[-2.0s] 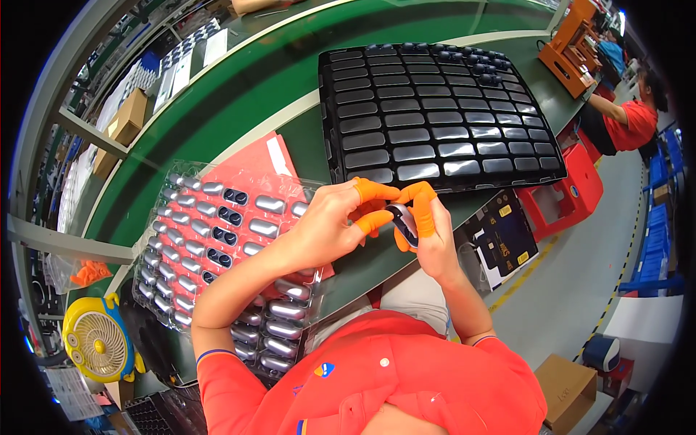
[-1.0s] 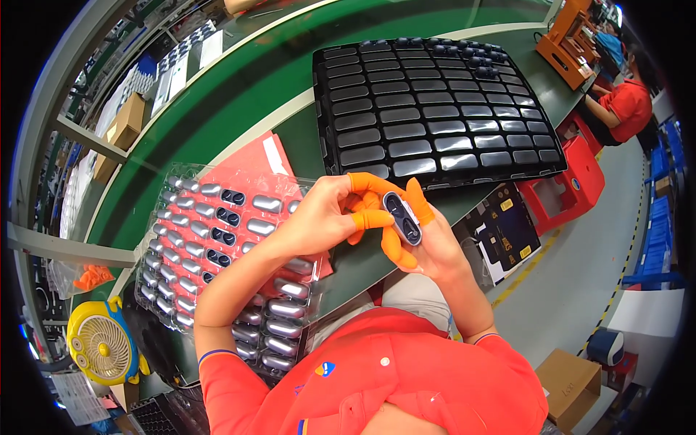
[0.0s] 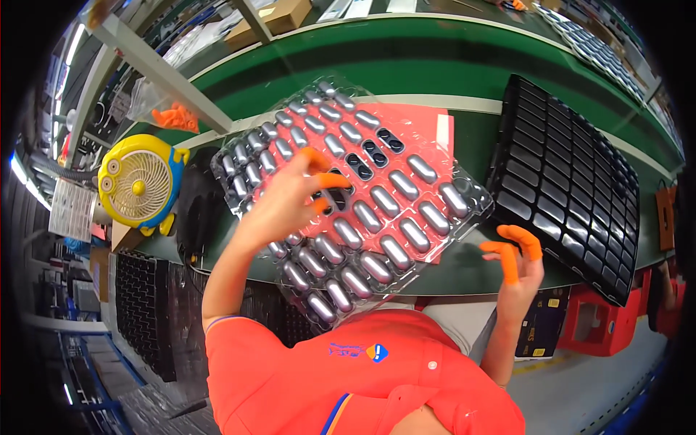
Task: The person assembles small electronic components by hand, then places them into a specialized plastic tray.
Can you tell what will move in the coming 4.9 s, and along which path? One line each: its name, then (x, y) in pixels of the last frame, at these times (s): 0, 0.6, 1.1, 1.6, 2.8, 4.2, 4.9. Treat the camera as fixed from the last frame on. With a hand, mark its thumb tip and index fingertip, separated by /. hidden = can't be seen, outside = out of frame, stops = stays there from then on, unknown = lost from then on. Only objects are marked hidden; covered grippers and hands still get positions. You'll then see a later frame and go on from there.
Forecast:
silver earbud case with dark insert: (336, 192) (299, 216) hidden hidden hidden hidden hidden
silver earbud case shell: hidden (283, 234) (325, 205) (498, 155) (517, 218) (520, 236) (520, 232)
dark earbud case insert: hidden hidden hidden hidden (545, 218) (522, 232) hidden
left hand: (322, 203)/(348, 184) (274, 240)/(285, 226) (320, 224)/(329, 177) (488, 161)/(508, 132) (512, 225)/(528, 194) (512, 243)/(532, 214) (507, 238)/(526, 222)
right hand: (505, 247)/(509, 228) (537, 207)/(537, 196) (562, 103)/(561, 91) (553, 104)/(553, 96) (549, 217)/(553, 193) (525, 239)/(537, 227) (522, 243)/(544, 228)

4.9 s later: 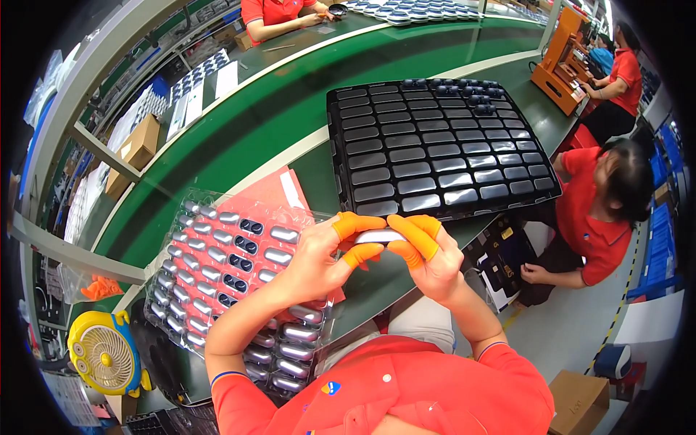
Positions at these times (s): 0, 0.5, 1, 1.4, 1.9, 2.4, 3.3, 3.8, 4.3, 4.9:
silver earbud case shell: (380, 236) (376, 248) (385, 235) (399, 241) (396, 252) (397, 263) (397, 243) (402, 245) (404, 243) (406, 252)
dark earbud case insert: hidden hidden (387, 238) (399, 241) (397, 254) (398, 264) (398, 244) (402, 245) (404, 243) (406, 252)
left hand: (372, 248)/(381, 223) (367, 255)/(376, 241) (380, 237)/(381, 215) (375, 237)/(375, 205) (390, 258)/(393, 241) (392, 262)/(392, 258) (385, 260)/(390, 232) (385, 259)/(388, 242) (387, 261)/(391, 246) (387, 273)/(393, 239)
right hand: (389, 243)/(396, 218) (385, 251)/(389, 228) (399, 245)/(399, 215) (412, 226)/(387, 224) (410, 221)/(398, 222) (415, 243)/(391, 243) (413, 226)/(405, 213) (416, 248)/(396, 221) (417, 250)/(396, 223) (424, 267)/(398, 220)

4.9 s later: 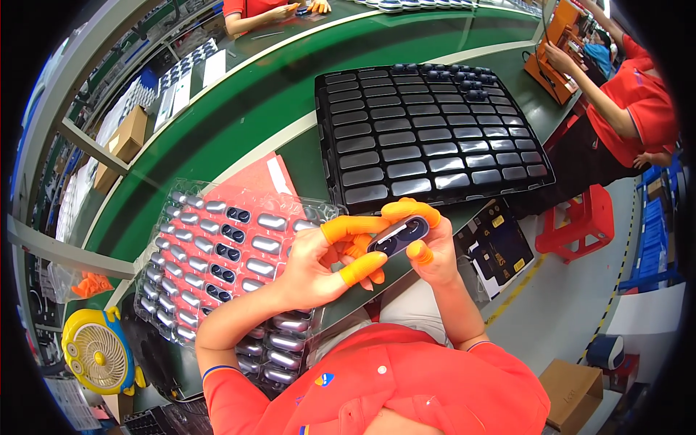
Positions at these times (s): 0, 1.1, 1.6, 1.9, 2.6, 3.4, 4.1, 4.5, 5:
silver earbud case shell: (397, 236) (221, 264) (206, 332) (212, 326) (212, 326) (212, 326) (212, 326) (212, 326) hidden
dark earbud case insert: (397, 236) (221, 264) (206, 332) (212, 326) (212, 326) (212, 326) (212, 326) (212, 326) hidden
silver earbud case shell: hidden hidden hidden (214, 349) (209, 352) (207, 350) (211, 335) (210, 335) (273, 269)
dark earbud case insert: hidden hidden hidden hidden hidden (392, 115) (397, 159) (400, 157) (377, 178)
left hand: (377, 259)/(383, 224) (243, 281)/(221, 254) (219, 332)/(203, 329) (223, 357)/(205, 345) (216, 362)/(204, 345) (214, 351)/(199, 344) (213, 351)/(196, 348) (214, 350)/(198, 346) (267, 288)/(264, 258)
right hand: (416, 252)/(388, 204) (398, 228)/(390, 196) (406, 207)/(397, 194) (414, 203)/(403, 192) (417, 112)/(413, 104) (390, 107)/(385, 107) (401, 166)/(398, 123) (404, 164)/(405, 133) (387, 180)/(385, 167)

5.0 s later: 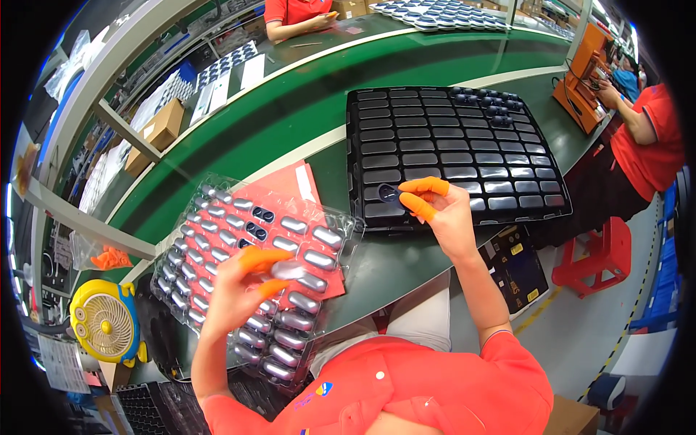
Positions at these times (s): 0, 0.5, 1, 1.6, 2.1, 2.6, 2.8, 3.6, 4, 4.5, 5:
silver earbud case shell: (287, 270) (385, 229) (387, 236) (389, 241) (387, 236) (387, 239) (387, 240) (388, 243) (384, 247) (379, 237) (373, 253)
dark earbud case insert: (394, 196) (396, 209) (404, 211) (422, 215) (390, 232) (388, 236) (388, 237) (388, 241) (384, 243) hidden hidden
left hand: (280, 287)/(281, 259) (369, 236)/(377, 214) (370, 241)/(380, 215) (372, 250)/(385, 223) (373, 246)/(384, 220) (372, 248)/(384, 220) (371, 252)/(383, 222) (373, 256)/(383, 226) (374, 256)/(383, 227) (372, 250)/(375, 223) (374, 260)/(375, 240)
right hand: (402, 198)/(402, 185) (406, 216)/(407, 202) (414, 218)/(413, 203) (418, 212)/(412, 195) (404, 241)/(406, 223) (404, 242)/(405, 227) (405, 242)/(407, 227) (405, 243)/(405, 227) (403, 246)/(403, 231) (389, 244)/(395, 217) (382, 253)/(385, 232)

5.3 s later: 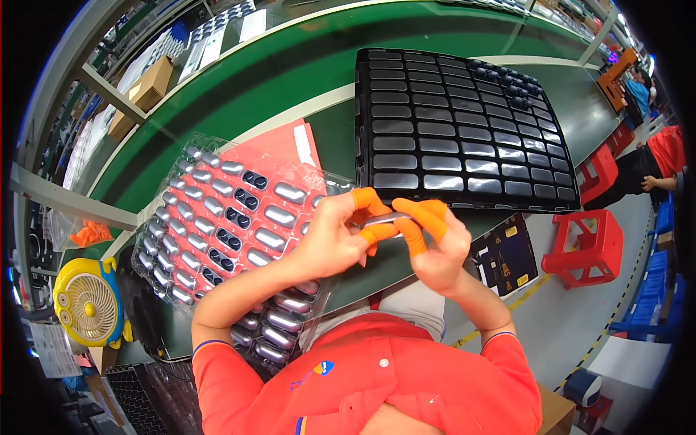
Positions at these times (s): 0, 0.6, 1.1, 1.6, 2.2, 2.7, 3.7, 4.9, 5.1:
silver earbud case shell: (385, 220) (411, 234) (402, 213) (392, 242) (330, 249) (203, 317) (205, 321) hidden hidden
dark earbud case insert: hidden (411, 232) (402, 212) (392, 243) (330, 249) (203, 317) (205, 321) hidden hidden
silver earbud case shell: (240, 337) (240, 337) (240, 337) (240, 337) (240, 337) (240, 337) (239, 341) (398, 196) (404, 204)
left hand: (390, 230)/(387, 217) (393, 233)/(405, 224) (384, 218)/(387, 213) (375, 233)/(374, 220) (329, 265)/(323, 229) (203, 325)/(195, 305) (236, 350)/(232, 333) (380, 197)/(395, 168) (387, 208)/(400, 178)
right hand: (402, 222)/(406, 203) (416, 212)/(413, 203) (430, 207)/(398, 190) (393, 213)/(374, 231) (345, 249)/(340, 226) (347, 239)/(338, 234) (463, 126)/(460, 117) (455, 168)/(448, 153) (450, 177)/(446, 165)

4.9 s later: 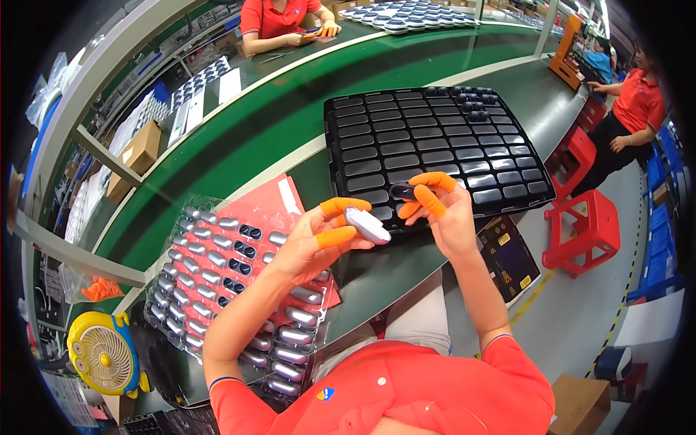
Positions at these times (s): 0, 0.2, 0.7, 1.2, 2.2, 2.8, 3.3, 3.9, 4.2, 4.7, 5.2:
silver earbud case shell: (368, 225) (376, 230) (371, 227) (379, 246) (382, 263) (375, 244) (377, 250) (372, 242) (368, 253) (384, 242) (379, 252)
dark earbud case insert: (405, 192) (402, 203) (396, 210) (403, 210) (371, 237) (375, 242) (376, 250) (381, 248) (383, 246) (386, 244) (380, 257)
left hand: (355, 229)/(366, 202) (363, 238)/(371, 210) (364, 241)/(372, 212) (370, 253)/(383, 230) (373, 266)/(383, 233) (368, 257)/(373, 227) (368, 265)/(374, 233) (366, 256)/(369, 237) (369, 265)/(372, 251) (374, 263)/(388, 230) (369, 253)/(381, 241)
right hand: (416, 191)/(410, 179) (414, 199)/(409, 191) (409, 207)/(407, 193) (403, 215)/(400, 190) (384, 244)/(389, 229) (391, 245)/(394, 233) (391, 256)/(390, 242) (383, 255)/(388, 230) (379, 257)/(381, 240) (402, 240)/(400, 227) (388, 256)/(392, 238)

